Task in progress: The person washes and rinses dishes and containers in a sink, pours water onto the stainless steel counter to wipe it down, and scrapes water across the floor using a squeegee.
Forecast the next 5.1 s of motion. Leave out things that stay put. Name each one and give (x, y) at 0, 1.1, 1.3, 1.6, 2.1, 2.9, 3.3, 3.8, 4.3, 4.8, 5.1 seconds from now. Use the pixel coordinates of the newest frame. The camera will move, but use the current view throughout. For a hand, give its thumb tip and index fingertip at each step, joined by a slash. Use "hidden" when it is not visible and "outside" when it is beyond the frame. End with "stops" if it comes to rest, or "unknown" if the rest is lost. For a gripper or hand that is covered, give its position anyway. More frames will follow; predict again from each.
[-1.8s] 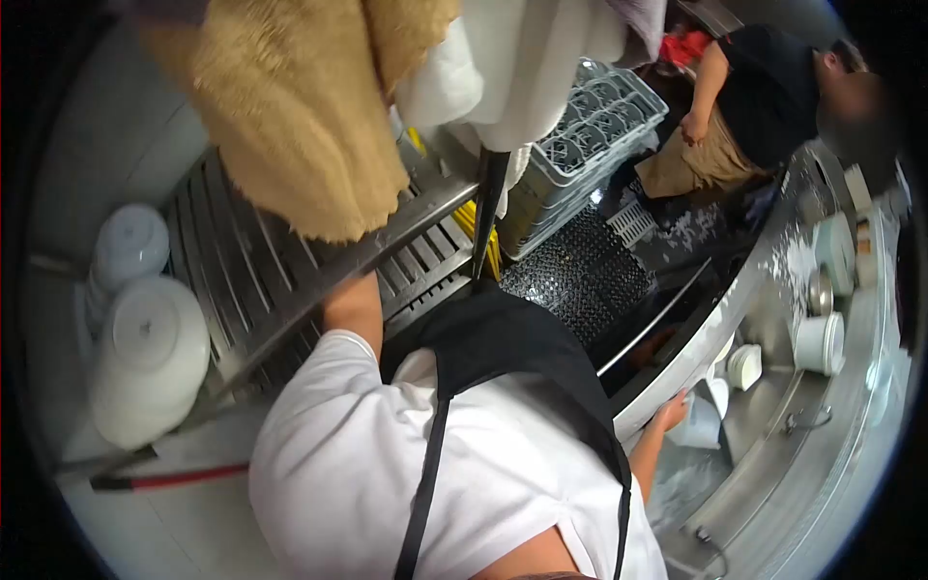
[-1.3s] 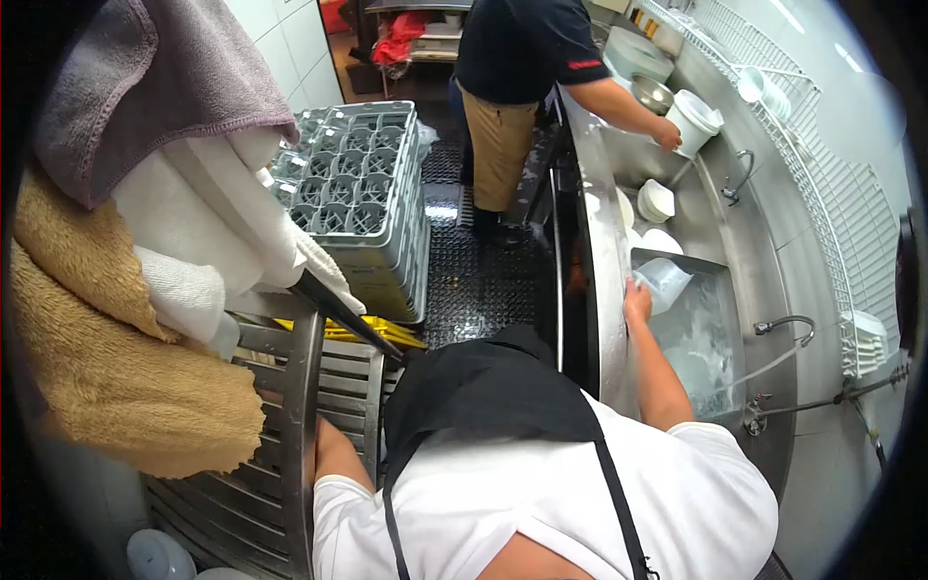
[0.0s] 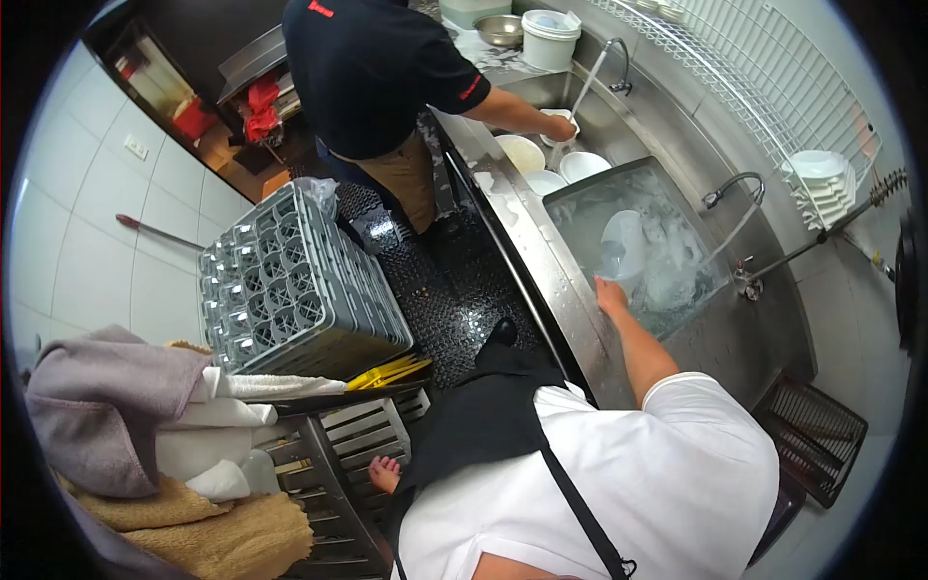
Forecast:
translucent plastic jug scoop: (621, 251) (619, 280) (619, 285) (615, 268) (670, 150) (654, 217) (689, 119) (664, 235) (629, 242) (613, 225) (615, 187)
stainless steel strainer bowl: (499, 29) (499, 29) (499, 29) (499, 29) (499, 29) (499, 29) (499, 29) (499, 29) (499, 29) (503, 28) (484, 41)
pale scrap of waste: hidden hidden hidden hidden hidden hidden hidden hidden hidden (495, 34) (471, 48)
left hand: (377, 451)/(379, 448) (392, 308)/(396, 308) (380, 285)/(384, 285) (377, 263)/(380, 264) (369, 259)/(374, 260) (366, 264)/(370, 266) (367, 273)/(371, 276) (384, 243)/(388, 246) (471, 83)/(472, 89) (495, 35)/(496, 44) (461, 50)/(465, 52)
right hand: (595, 277)/(601, 287) (604, 303)/(611, 315) (616, 286)/(608, 302) (641, 263)/(631, 277) (691, 156)/(681, 166) (683, 207)/(677, 225) (712, 116)/(702, 125) (648, 245)/(656, 254) (591, 244)/(597, 264) (611, 243)/(604, 243) (614, 206)/(607, 206)

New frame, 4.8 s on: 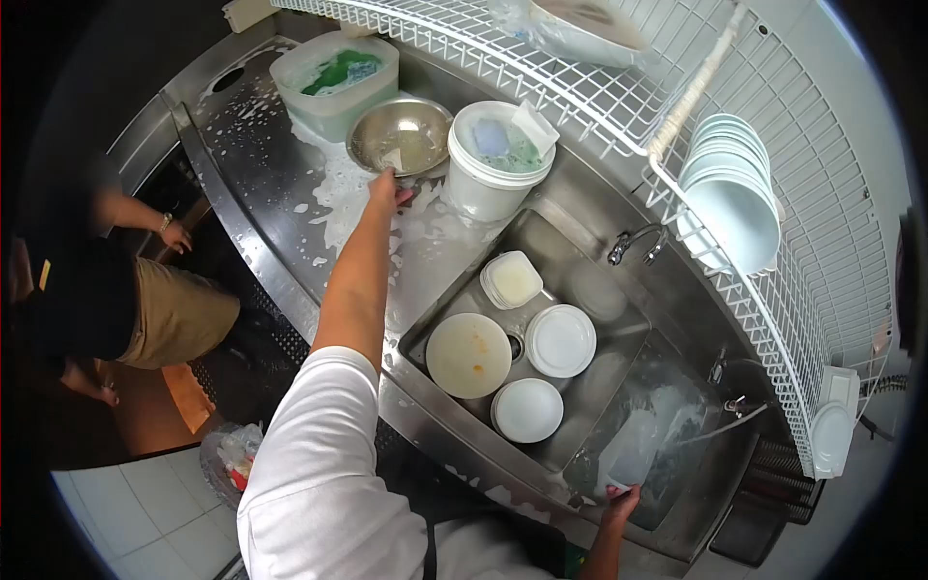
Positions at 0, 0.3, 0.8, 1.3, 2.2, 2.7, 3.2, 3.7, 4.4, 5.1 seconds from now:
translucent plastic jug scoop: (629, 452) (642, 445) (609, 427) (590, 428) (615, 457) (609, 402) (560, 396) (542, 403) (670, 385) (636, 454)
stainless steel strainer bowl: (400, 139) (377, 185) (220, 389) (343, 285) (363, 267) (363, 267) (363, 267) (496, 300) (543, 336) (555, 326)
pale scrap of waste: (390, 158) (361, 207) (222, 410) (323, 302) (284, 282) hidden hidden hidden hidden hidden
left hand: (393, 163)/(395, 173) (347, 220)/(352, 216) (219, 435)/(219, 420) (302, 305)/(303, 299) (275, 292)/(272, 284) (211, 472)/(205, 474) (303, 318)/(286, 310) (452, 286)/(460, 258) (574, 328)/(580, 318) (554, 297)/(585, 283)
right hand: (633, 481)/(626, 481) (647, 481)/(638, 480) (628, 454)/(618, 461) (610, 455)/(596, 460) (621, 492)/(614, 486) (609, 440)/(600, 435) (586, 438)/(576, 441) (577, 438)/(560, 448) (641, 403)/(651, 417) (607, 468)/(606, 475)

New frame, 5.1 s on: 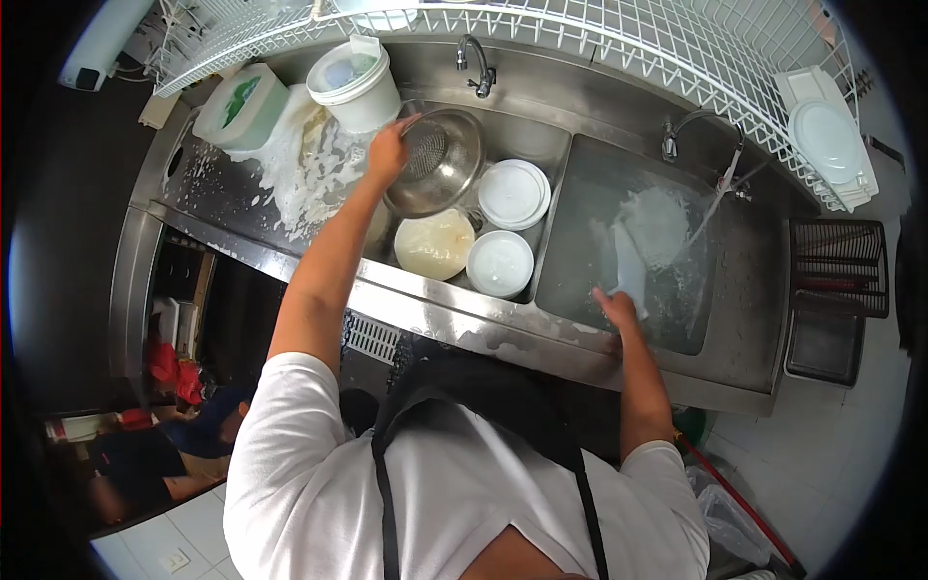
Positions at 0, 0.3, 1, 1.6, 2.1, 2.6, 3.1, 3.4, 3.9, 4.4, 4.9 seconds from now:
translucent plastic jug scoop: (629, 267) (604, 253) (525, 191) (524, 232) (505, 235) (474, 237) (377, 155) (324, 140) (509, 171) (599, 274) (584, 265)
stainless steel strainer bowl: (432, 162) (444, 183) (463, 187) (343, 191) (307, 200) (307, 200) (307, 200) (307, 200) (306, 202) (256, 241) (246, 407)
left hand: (403, 138)/(420, 114) (422, 156)/(430, 138) (462, 155)/(464, 142) (298, 205)/(299, 203) (293, 147)/(288, 134) (254, 151)/(256, 150) (220, 411)/(220, 412) (246, 415)/(236, 415) (278, 237)/(279, 243) (257, 289)/(265, 283) (268, 432)/(270, 425)
right hand: (602, 292)/(611, 302) (632, 270)/(622, 282) (563, 212)/(557, 229) (557, 261)/(548, 271) (524, 277)/(513, 286) (494, 269)/(488, 284) (387, 139)/(399, 159) (320, 123)/(351, 137) (486, 212)/(517, 216) (560, 304)/(581, 308) (605, 270)/(592, 283)

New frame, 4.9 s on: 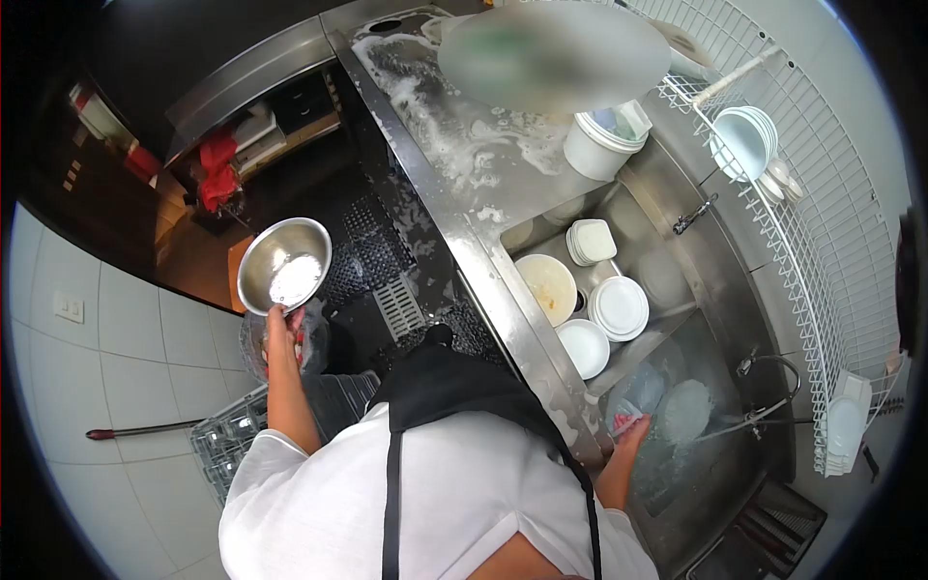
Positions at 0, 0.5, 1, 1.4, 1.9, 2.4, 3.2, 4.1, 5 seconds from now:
translucent plastic jug scoop: (635, 399) (644, 354) (530, 234) (509, 170) (672, 398) (639, 388) (700, 321) (574, 152) (658, 408)
stainless steel strainer bowl: (284, 265) (296, 265) (300, 278) (302, 293) (309, 275) (309, 280) (315, 285) (303, 315) (315, 291)
left hand: (281, 304)/(286, 299) (296, 296)/(302, 293) (300, 307)/(306, 305) (302, 319)/(308, 315) (307, 305)/(312, 303) (300, 315)/(306, 313) (311, 316)/(320, 313) (306, 346)/(313, 339) (311, 326)/(315, 322)
right hand: (646, 413)/(629, 415) (657, 388)/(646, 395) (559, 239)/(553, 259) (495, 187)/(517, 195) (630, 387)/(637, 399) (622, 382)/(612, 391) (717, 332)/(705, 344) (603, 129)/(593, 137) (631, 394)/(628, 408)

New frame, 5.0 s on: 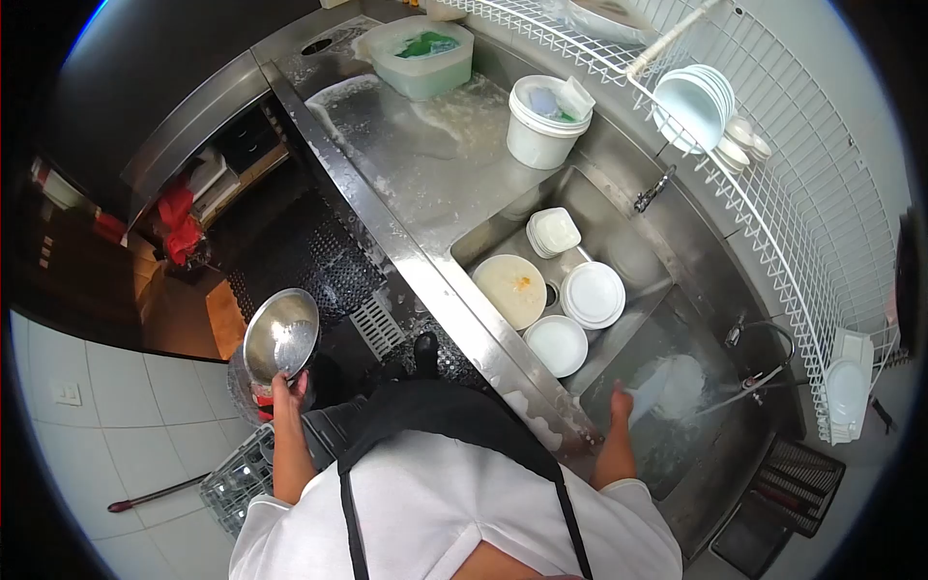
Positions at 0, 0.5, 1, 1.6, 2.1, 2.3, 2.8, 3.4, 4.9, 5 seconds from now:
translucent plastic jug scoop: (648, 391) (663, 368) (554, 236) (527, 85) (668, 369) (658, 400) (630, 388) (609, 368) (387, 223) (398, 232)
stainless steel strainer bowl: (281, 336) (288, 337) (289, 342) (290, 356) (297, 344) (297, 332) (288, 354) (277, 338) (248, 346) (243, 343)
left hand: (285, 371)/(289, 366) (289, 370)/(294, 366) (294, 376)/(299, 371) (299, 391)/(305, 385) (300, 379)/(305, 373) (299, 370)/(303, 362) (298, 396)/(301, 389) (284, 378)/(287, 372) (253, 391)/(257, 381) (249, 387)/(252, 377)
right hand: (617, 383)/(618, 396) (669, 390)/(655, 397) (585, 222)/(579, 239) (533, 99)/(527, 109) (628, 374)/(642, 376) (609, 404)/(619, 409) (645, 407)/(634, 413) (639, 396)/(633, 407) (413, 222)/(415, 243) (417, 222)/(422, 249)

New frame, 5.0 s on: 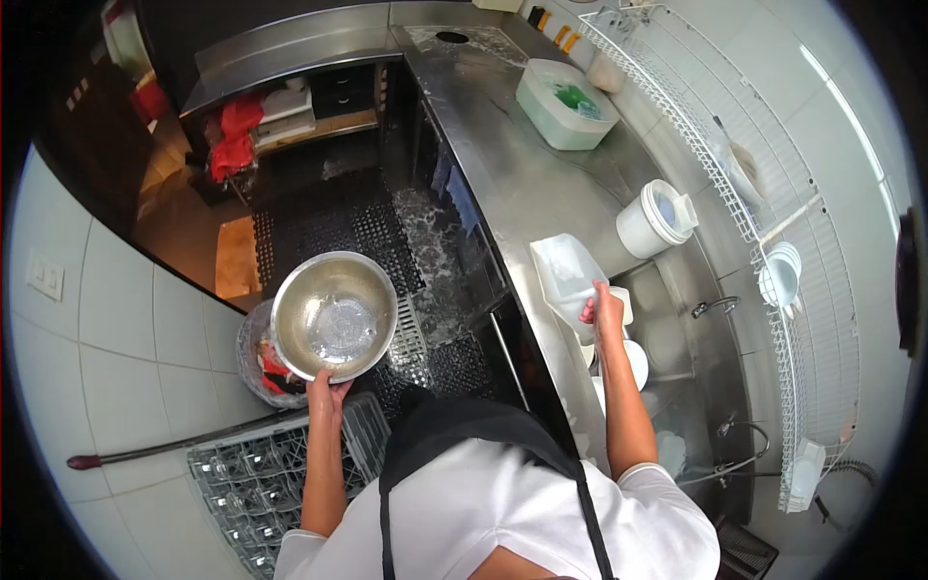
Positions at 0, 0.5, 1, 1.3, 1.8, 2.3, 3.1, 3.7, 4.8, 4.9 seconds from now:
translucent plastic jug scoop: (574, 280) (625, 264) (660, 473) (634, 462) (683, 418) (666, 384) (661, 169) (681, 444) (672, 414) (668, 390)
stainless steel strainer bowl: (334, 316) (368, 290) (469, 241) (560, 244) (653, 324) (673, 281) (525, 186) (433, 177) (343, 288) (345, 293)
left hand: (329, 370)/(327, 357) (361, 346)/(359, 336) (445, 287)/(433, 274) (525, 270)/(517, 249) (657, 320)/(672, 322) (664, 262)/(680, 255) (485, 192)/(484, 183) (413, 213)/(415, 212) (340, 321)/(340, 316) (341, 326)/(342, 321)
right hand: (597, 280)/(591, 302) (603, 275)/(614, 287) (632, 456)/(633, 468) (651, 455)/(637, 458) (693, 443)/(685, 450) (666, 416)/(657, 420) (683, 171)/(671, 182) (656, 430)/(656, 443) (673, 439)/(665, 442) (676, 415)/(667, 419)

